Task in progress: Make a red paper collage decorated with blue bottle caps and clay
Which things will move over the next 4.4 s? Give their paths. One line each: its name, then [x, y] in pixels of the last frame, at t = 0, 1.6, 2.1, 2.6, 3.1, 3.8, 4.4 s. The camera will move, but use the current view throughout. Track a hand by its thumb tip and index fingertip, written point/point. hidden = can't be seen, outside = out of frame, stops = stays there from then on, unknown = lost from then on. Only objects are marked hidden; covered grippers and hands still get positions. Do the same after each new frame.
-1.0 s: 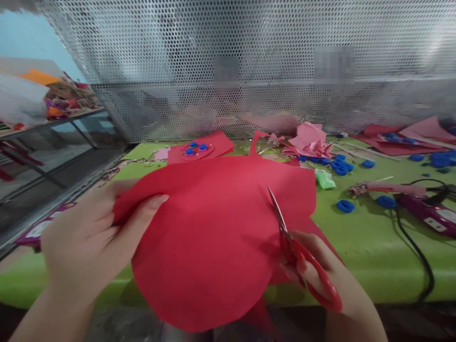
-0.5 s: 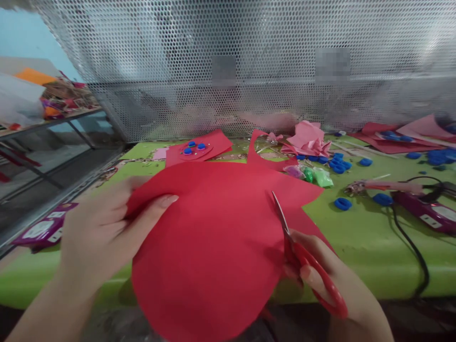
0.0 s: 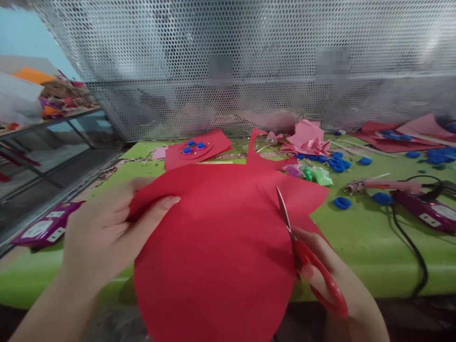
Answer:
red-handled scissors: [302, 253] [307, 262] [301, 242] [284, 248] [283, 256] [287, 263] [287, 263]
round red paper piece: [216, 252] [205, 262] [231, 191] [219, 194] [212, 210] [210, 216] [209, 217]
left hand: [167, 196]/[169, 188] [181, 206]/[173, 198] [163, 213]/[200, 196] [167, 200]/[169, 204] [151, 206]/[144, 228] [150, 207]/[146, 221] [152, 208]/[149, 224]
right hand: [300, 265]/[290, 265] [312, 290]/[307, 279] [299, 253]/[289, 257] [281, 266]/[273, 267] [282, 273]/[266, 247] [288, 288]/[275, 243] [290, 285]/[275, 245]

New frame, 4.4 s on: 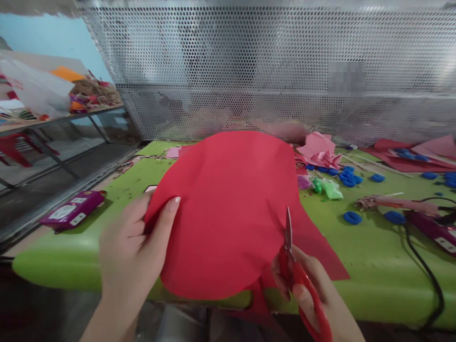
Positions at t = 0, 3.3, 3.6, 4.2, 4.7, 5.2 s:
red-handled scissors: [295, 268] [307, 233] [306, 238] [303, 232] [303, 238] [301, 242]
round red paper piece: [224, 214] hidden hidden hidden [234, 211] [228, 213]
right hand: [299, 288]/[283, 250] [301, 238]/[291, 243] [301, 248]/[288, 234] [299, 239]/[290, 242] [296, 244]/[285, 226] [289, 245]/[284, 250]

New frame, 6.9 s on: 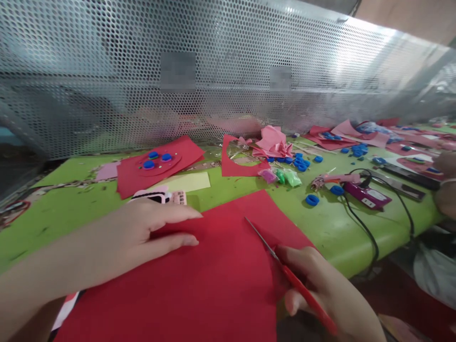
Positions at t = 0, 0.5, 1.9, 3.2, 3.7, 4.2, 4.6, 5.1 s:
red-handled scissors: [285, 270] [283, 273] [281, 241] hidden [297, 74] [292, 120] [240, 173] [256, 171]
round red paper piece: [182, 287] [178, 294] [174, 267] [192, 217] [190, 207] [189, 197] [201, 198] [216, 200]
curved red paper offcut: hidden hidden [261, 316] hidden [240, 80] [248, 143] stops
left hand: [188, 233]/[206, 219] [185, 244]/[199, 235] [191, 211]/[190, 208] [184, 184]/[184, 184] unknown
right hand: [289, 312]/[287, 284] [297, 322]/[268, 277] [262, 239]/[277, 244] unknown

